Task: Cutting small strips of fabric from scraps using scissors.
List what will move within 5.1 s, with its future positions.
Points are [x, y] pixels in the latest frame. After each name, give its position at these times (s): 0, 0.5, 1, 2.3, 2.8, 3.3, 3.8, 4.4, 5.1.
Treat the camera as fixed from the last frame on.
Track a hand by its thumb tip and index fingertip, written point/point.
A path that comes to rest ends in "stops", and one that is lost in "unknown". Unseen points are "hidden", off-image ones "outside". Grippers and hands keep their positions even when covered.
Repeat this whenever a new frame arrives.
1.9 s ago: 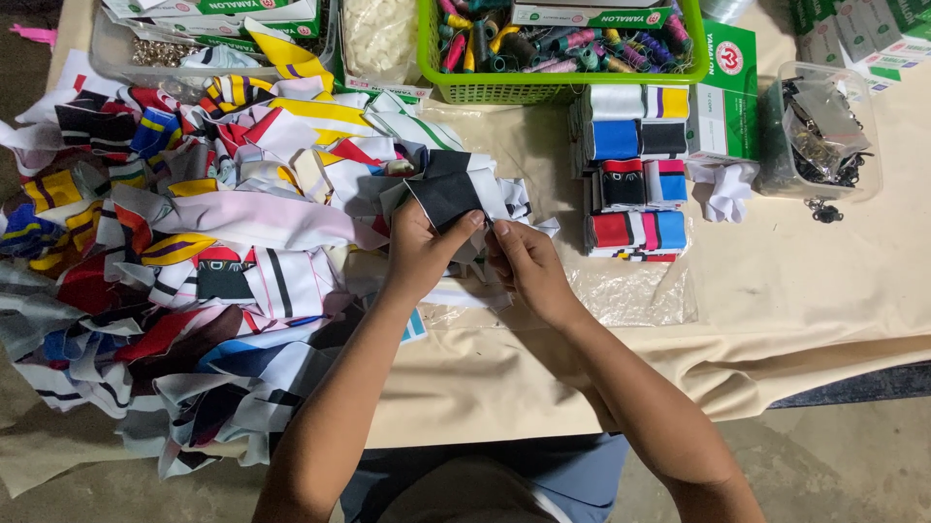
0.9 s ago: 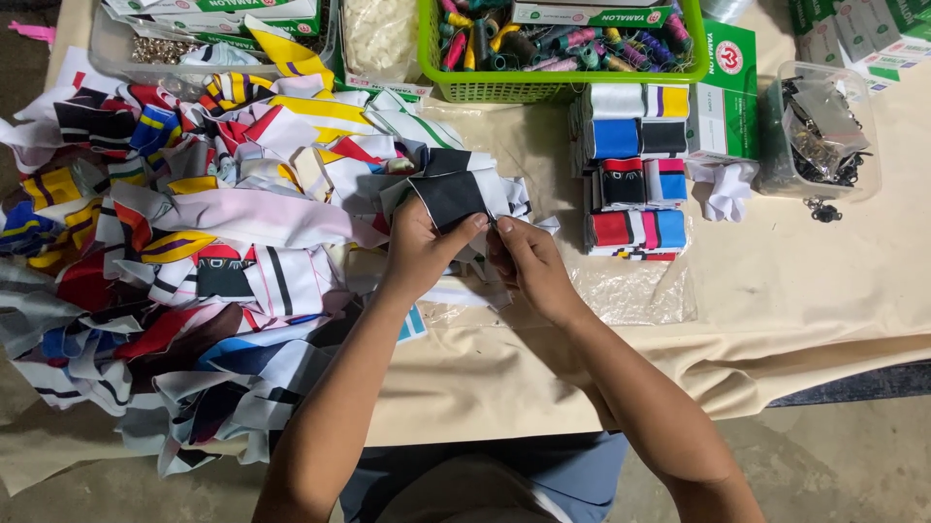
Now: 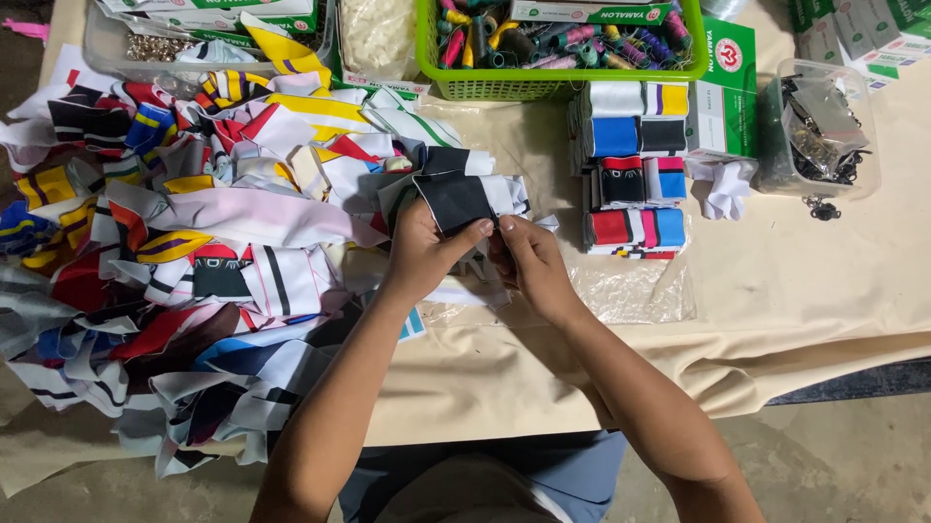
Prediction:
black and white fabric piece: [460, 200] [460, 202] [462, 206] [441, 193] [471, 204] [488, 224] [467, 228] [461, 203] [431, 180]
black thread snips: [496, 224] [496, 223] [498, 223] [516, 231] [538, 216] [548, 208] [530, 223] [524, 216] [495, 223]
left hand: [490, 220]/[483, 206] [491, 224]/[483, 201] [493, 227]/[489, 200] [476, 218]/[465, 197] [494, 260]/[482, 193] [451, 187]/[453, 229] [456, 183]/[458, 209] [477, 205]/[470, 184] [465, 202]/[443, 160]
right hand: [506, 214]/[493, 251] [506, 215]/[494, 252] [508, 214]/[495, 251] [526, 211]/[504, 241] [506, 219]/[502, 222] [520, 221]/[506, 198] [503, 244]/[489, 220] [508, 226]/[508, 199] [509, 210]/[496, 258]

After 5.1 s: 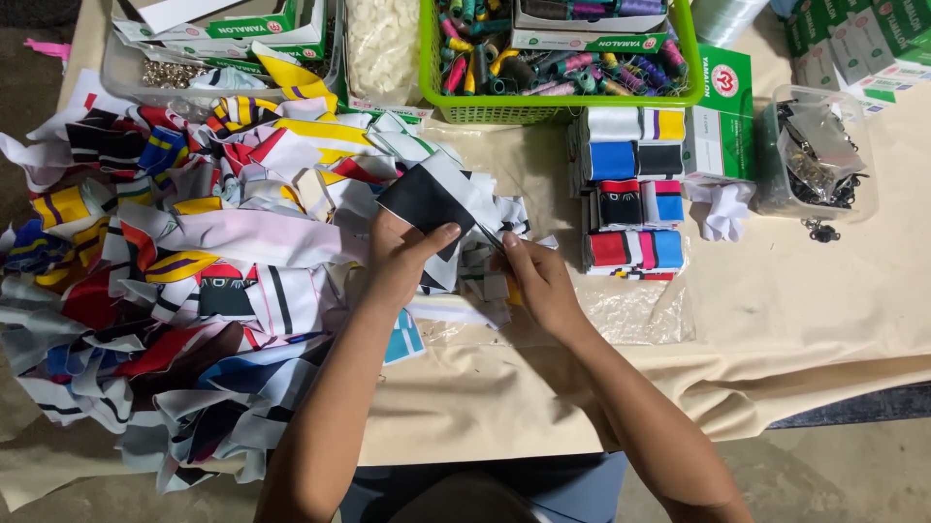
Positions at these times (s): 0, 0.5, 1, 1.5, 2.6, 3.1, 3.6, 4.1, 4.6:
black and white fabric piece: [433, 202] [451, 213] [453, 213] [453, 214] [454, 216] [460, 220] [462, 223] stops
left hand: [466, 223]/[445, 182] [481, 244]/[466, 204] [488, 241]/[464, 200] [485, 242]/[465, 204] [485, 248]/[469, 212] [487, 251]/[476, 212] [491, 254]/[484, 221] stops

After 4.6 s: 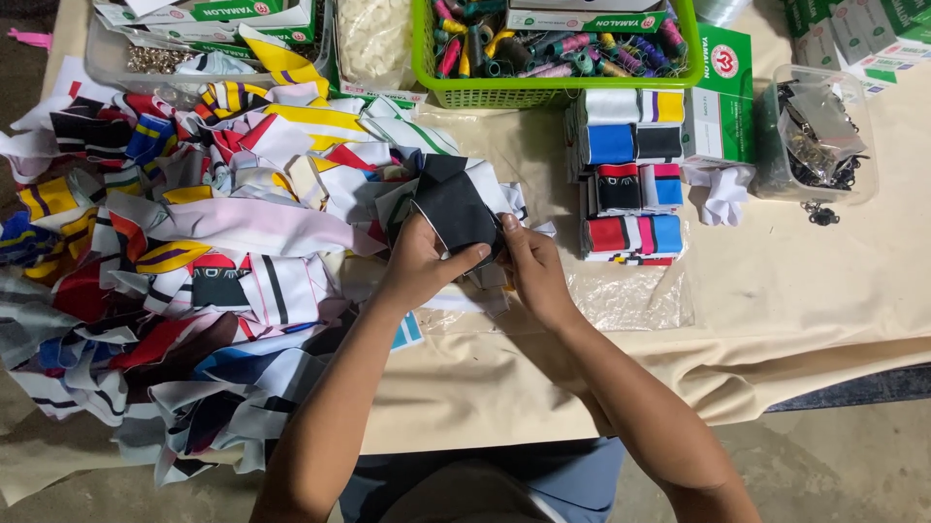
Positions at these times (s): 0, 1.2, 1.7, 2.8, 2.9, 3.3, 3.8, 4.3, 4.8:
black and white fabric piece: [461, 211] [446, 215] [450, 215] [448, 226] [449, 227] [472, 211] [477, 204] [467, 210] [486, 232]
black thread snips: [500, 224] [535, 207] [528, 214] [503, 207] [509, 207] [510, 216] [527, 212] [520, 209] [534, 204]
left hand: [492, 246]/[482, 212] [456, 214]/[449, 203] [461, 213]/[453, 199] unknown
right hand: [510, 217]/[495, 261] [555, 195]/[517, 235] [543, 203]/[523, 245] [479, 218]/[487, 236] [488, 223]/[487, 227] [482, 232]/[496, 254] [495, 230]/[492, 232] [492, 222]/[490, 222] [504, 221]/[504, 218]

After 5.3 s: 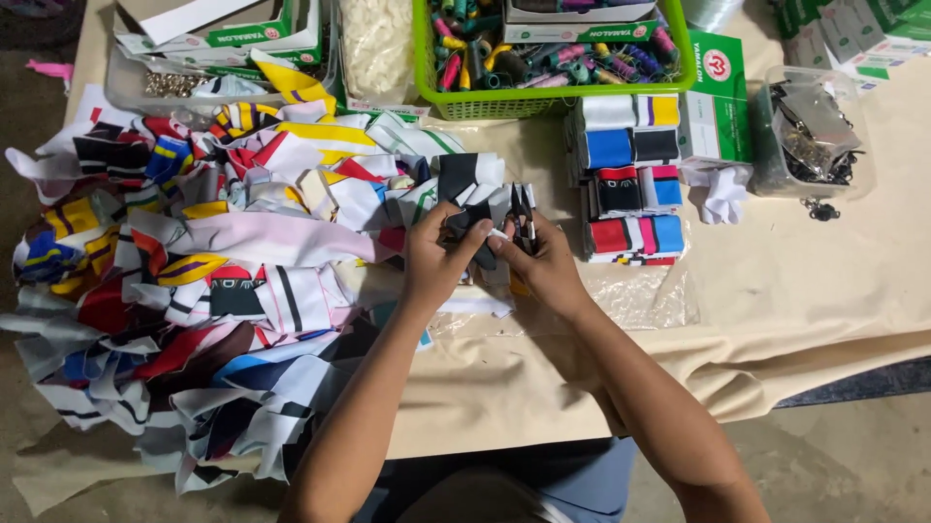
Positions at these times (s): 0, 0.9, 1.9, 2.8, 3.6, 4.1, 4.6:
black and white fabric piece: [476, 234] [483, 236] [472, 220] [430, 206] [445, 211] [435, 202] [380, 190]
black thread snips: [522, 218] [550, 222] [558, 218] [494, 236] [496, 237] [542, 225] [525, 232]
left hand: [486, 217]/[472, 240] [489, 217]/[490, 220] [455, 194]/[469, 209] [466, 225]/[435, 190] [483, 241]/[455, 199] [463, 237]/[434, 187] [418, 206]/[376, 152]
right hand: [492, 236]/[500, 234] [513, 237]/[525, 234] [515, 227]/[525, 223] [505, 225]/[496, 267] [504, 222]/[499, 268] [568, 200]/[536, 229] [494, 233]/[505, 242]

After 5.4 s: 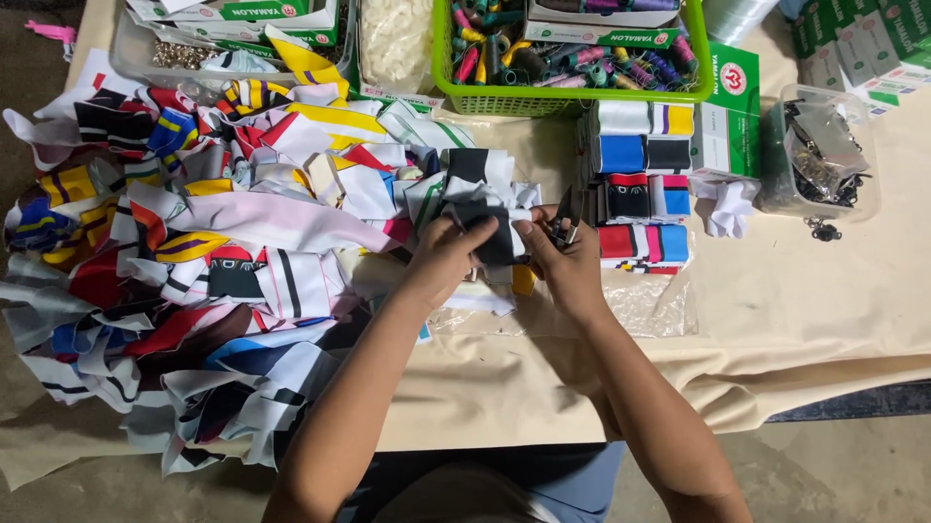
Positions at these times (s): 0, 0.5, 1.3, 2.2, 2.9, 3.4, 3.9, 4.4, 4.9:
black and white fabric piece: [487, 232] [451, 210] [458, 214] [472, 220] [465, 219] [466, 220] stops
black thread snips: [563, 221] [532, 232] [500, 238] [508, 234] stops
left hand: [500, 208]/[501, 208] [478, 200]/[469, 194] [483, 218]/[475, 209] [482, 208]/[480, 206] [480, 206]/[475, 211] [477, 206]/[474, 205] [494, 216]/[482, 209] stops
right hand: [522, 223]/[523, 223] [558, 213]/[513, 246] [511, 229]/[490, 263] [518, 228]/[498, 259] [515, 225]/[500, 263] [521, 219]/[505, 260] stops

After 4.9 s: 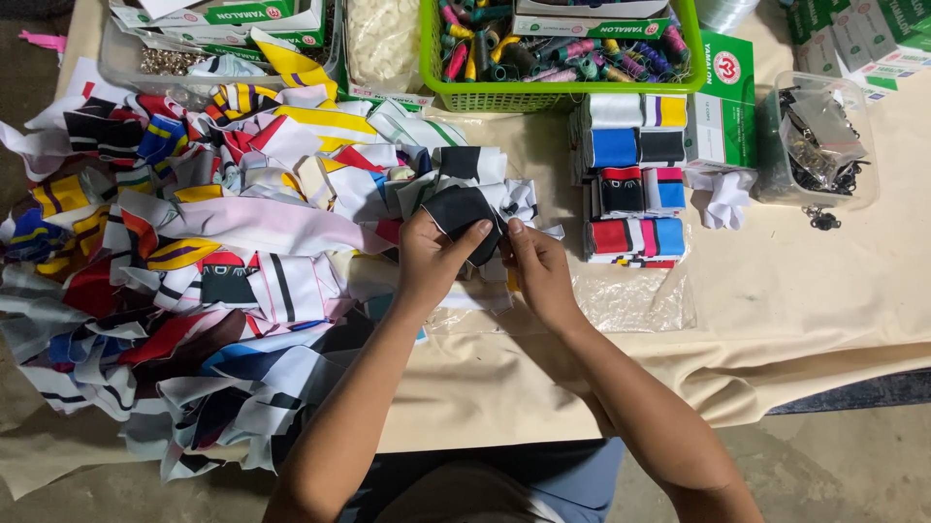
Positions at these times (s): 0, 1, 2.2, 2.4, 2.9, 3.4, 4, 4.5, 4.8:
left hand: [488, 218]/[477, 209] [484, 218]/[472, 208] [501, 224]/[490, 215] [496, 220]/[485, 215] [496, 234]/[487, 218] [503, 230]/[492, 216] [505, 232]/[494, 215] [510, 236]/[499, 211] [509, 239]/[498, 213]

